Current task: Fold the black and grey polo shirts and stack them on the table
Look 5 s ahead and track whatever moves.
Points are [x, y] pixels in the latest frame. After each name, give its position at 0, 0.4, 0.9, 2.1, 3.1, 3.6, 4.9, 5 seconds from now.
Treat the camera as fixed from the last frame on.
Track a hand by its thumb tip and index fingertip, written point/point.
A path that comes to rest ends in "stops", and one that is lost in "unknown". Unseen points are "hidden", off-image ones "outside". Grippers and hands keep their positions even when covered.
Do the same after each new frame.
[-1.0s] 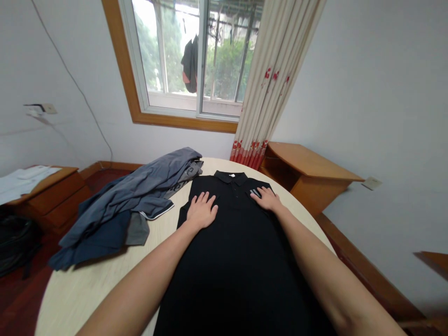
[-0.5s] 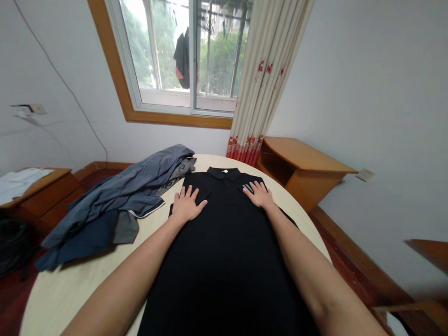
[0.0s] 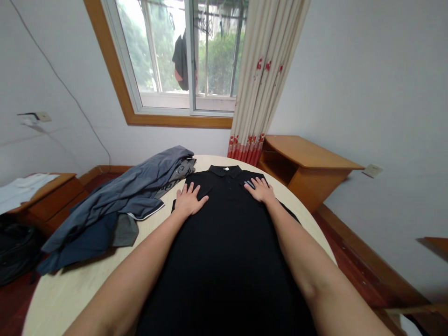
black polo shirt: [225, 243] [225, 243] [225, 243] [223, 245] [228, 248] stops
right hand: [245, 184]/[252, 179] [228, 200]/[230, 192] [238, 223]/[234, 219] [229, 212]/[227, 214] [226, 213]/[222, 205] [217, 222]/[212, 206] [217, 219]/[213, 214] [218, 219]/[213, 214]

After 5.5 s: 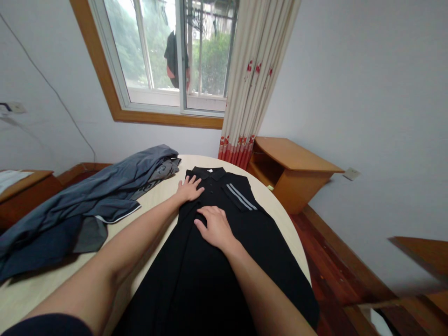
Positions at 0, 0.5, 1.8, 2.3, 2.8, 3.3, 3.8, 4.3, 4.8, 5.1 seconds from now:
black polo shirt: [210, 252] [207, 245] [210, 252] [213, 257] [212, 263] [214, 266] [216, 267] [217, 272] [213, 244] [221, 268]
left hand: [204, 188]/[201, 179] [202, 181]/[199, 174] [172, 233]/[175, 218] [168, 265]/[170, 250] [167, 271]/[168, 265] [169, 328]/[171, 307] outside/[176, 321] outside outside [188, 308]/[199, 289]
right hand: [196, 220]/[196, 211] [198, 208]/[199, 199] [196, 212]/[197, 209] [197, 227]/[194, 219] [189, 234]/[185, 214] [208, 228]/[196, 225] [206, 228]/[196, 226] [193, 247]/[188, 239] [213, 321]/[194, 322] [194, 244]/[192, 239]

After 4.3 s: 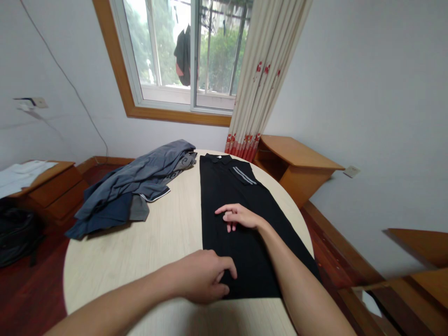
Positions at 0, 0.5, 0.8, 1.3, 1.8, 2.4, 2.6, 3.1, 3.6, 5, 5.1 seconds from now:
black polo shirt: [242, 237] [240, 214] [242, 237] [241, 204] [241, 204] [241, 204] [241, 204] [241, 204] [235, 219] [233, 224] [230, 224]
left hand: [224, 294]/[236, 284] [219, 313]/[232, 302] [224, 256]/[229, 247] [240, 298]/[244, 258] [241, 298]/[243, 256] [236, 277]/[243, 264] [232, 269]/[236, 258] [231, 270]/[235, 243] [227, 266]/[234, 249] [217, 264]/[215, 262] [217, 264]/[216, 263]
right hand: [221, 219]/[214, 215] [250, 253]/[232, 260] [225, 214]/[220, 213] [219, 210]/[215, 201] [196, 184]/[202, 175] [198, 172]/[201, 165] [197, 171]/[201, 164] [225, 179]/[225, 174] [284, 232]/[289, 219] [283, 245]/[274, 228] [272, 247]/[261, 230]

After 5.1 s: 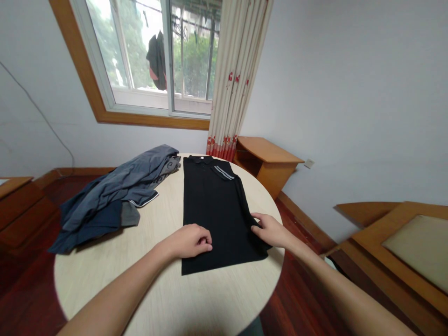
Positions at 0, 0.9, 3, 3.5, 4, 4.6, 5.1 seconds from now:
left hand: [211, 249]/[210, 249] [233, 256]/[241, 246] unknown
right hand: [253, 228]/[244, 217] [227, 172]/[228, 172] [207, 163]/[209, 160] [203, 164]/[207, 161] [223, 155]/[221, 156] [219, 211]/[216, 197] [232, 252]/[221, 228]

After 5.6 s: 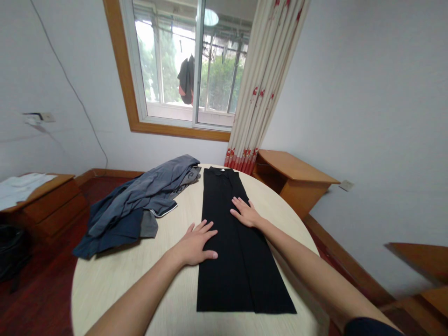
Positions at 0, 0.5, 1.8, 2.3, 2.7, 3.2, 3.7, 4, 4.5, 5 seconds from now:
black polo shirt: [232, 235] [232, 235] [228, 227] [218, 222] [219, 223] [221, 235] [222, 237] stops
left hand: [216, 257]/[218, 232] [200, 238]/[209, 229] [211, 212]/[209, 217] [206, 224]/[198, 211] [198, 246]/[193, 235] [210, 227]/[193, 239] [209, 251]/[189, 264] [204, 287]/[187, 285] [201, 210]/[194, 218] [199, 206]/[194, 197]
right hand: [230, 210]/[230, 200] [254, 208]/[250, 201] [258, 213]/[258, 217] [244, 221]/[250, 226] [256, 249]/[266, 247] [245, 220]/[256, 226] [253, 234]/[261, 240] [262, 250]/[270, 250] [242, 206]/[246, 212] [237, 207]/[235, 200]

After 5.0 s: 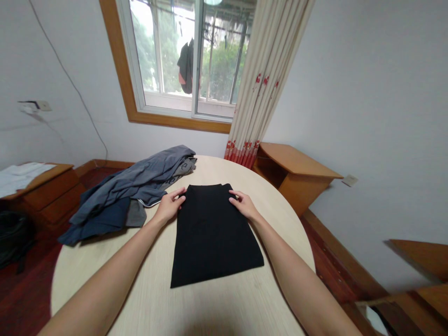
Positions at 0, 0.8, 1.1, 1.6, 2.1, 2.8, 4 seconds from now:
left hand: [189, 197]/[185, 188] [188, 198]/[188, 191] [183, 196]/[184, 187] [184, 201]/[183, 191] [186, 201]/[184, 192] [199, 218]/[193, 203] [197, 212]/[189, 199]
right hand: [229, 198]/[228, 192] [229, 198]/[229, 192] [229, 199]/[229, 188] [228, 200]/[229, 189] [229, 200]/[231, 192] [216, 211]/[221, 199] [215, 192]/[215, 186]

